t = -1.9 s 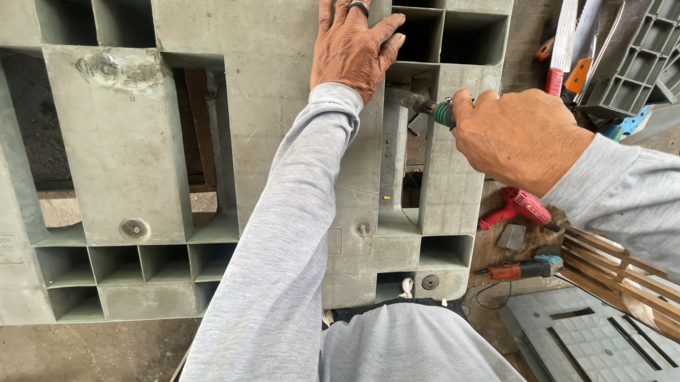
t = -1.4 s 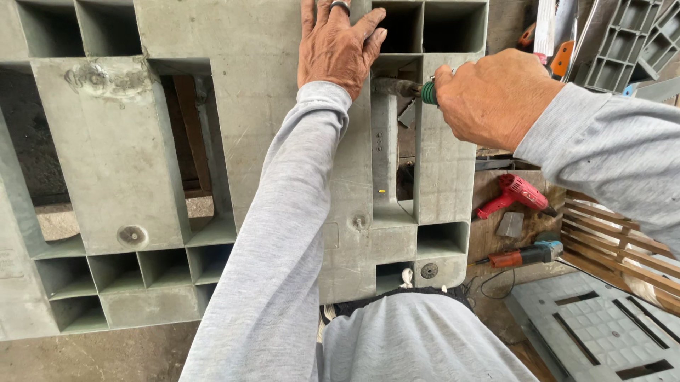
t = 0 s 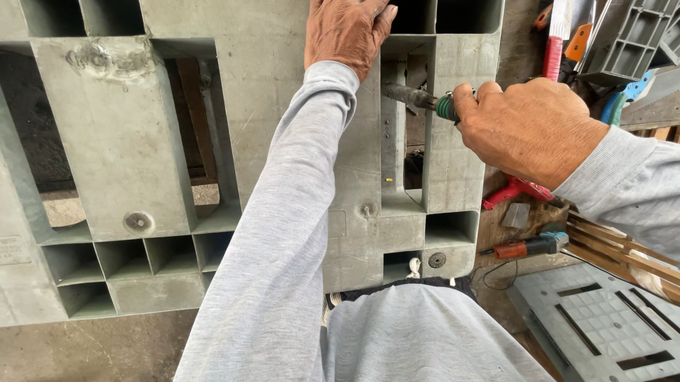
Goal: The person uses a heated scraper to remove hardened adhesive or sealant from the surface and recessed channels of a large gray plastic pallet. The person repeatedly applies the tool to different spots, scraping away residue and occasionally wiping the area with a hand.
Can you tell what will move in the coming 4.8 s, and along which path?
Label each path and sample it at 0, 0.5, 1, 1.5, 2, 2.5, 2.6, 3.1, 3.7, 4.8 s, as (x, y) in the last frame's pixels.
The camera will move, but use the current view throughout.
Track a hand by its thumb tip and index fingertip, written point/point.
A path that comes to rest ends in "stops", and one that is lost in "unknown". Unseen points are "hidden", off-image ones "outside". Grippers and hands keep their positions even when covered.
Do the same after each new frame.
green-handled heated scraper: (447, 107) (445, 96) (448, 93) (454, 110) (441, 138) (464, 122) stops
left hand: (393, 8)/(386, 0) (394, 12)/outside (368, 40)/outside (431, 178)/(428, 156) (433, 126)/(435, 153) (452, 109)/(466, 122) (453, 108)/(469, 118) (393, 102)/(374, 91) (374, 71)/(340, 46) (375, 68)/(341, 42)
right hand: (484, 128)/(480, 91) (471, 111)/(481, 86) (482, 109)/(494, 95) (459, 119)/(463, 95) (469, 145)/(440, 161) (483, 186)/(485, 130) (479, 179)/(480, 129) (476, 153)/(466, 135) (470, 153)/(465, 135) (475, 154)/(471, 139)

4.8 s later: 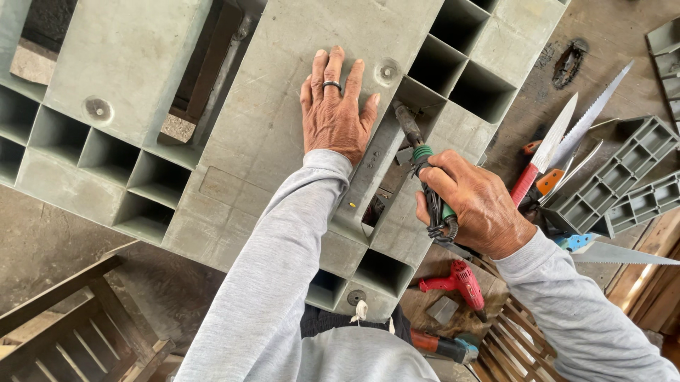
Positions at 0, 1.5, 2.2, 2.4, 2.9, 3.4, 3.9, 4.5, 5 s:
left hand: (376, 96)/(358, 61) (376, 95)/(360, 59) (379, 103)/(364, 65) (380, 105)/(365, 67) (380, 105)/(366, 66) (380, 106)/(366, 65) (380, 107)/(366, 67) (381, 112)/(370, 70) (380, 113)/(369, 73)

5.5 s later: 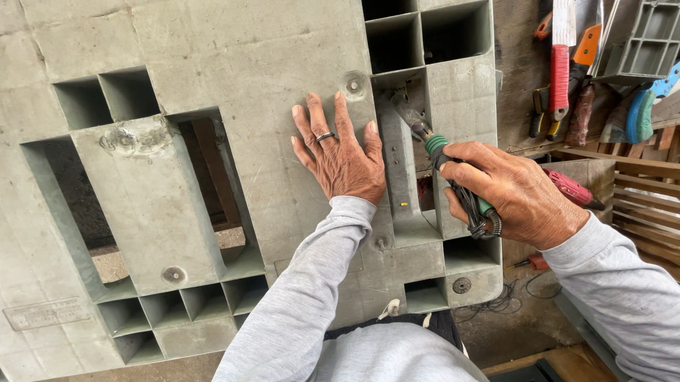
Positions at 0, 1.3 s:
left hand: (371, 126)/(339, 97) (401, 41)/outside
right hand: (452, 195)/(447, 173) (438, 208)/(442, 180)

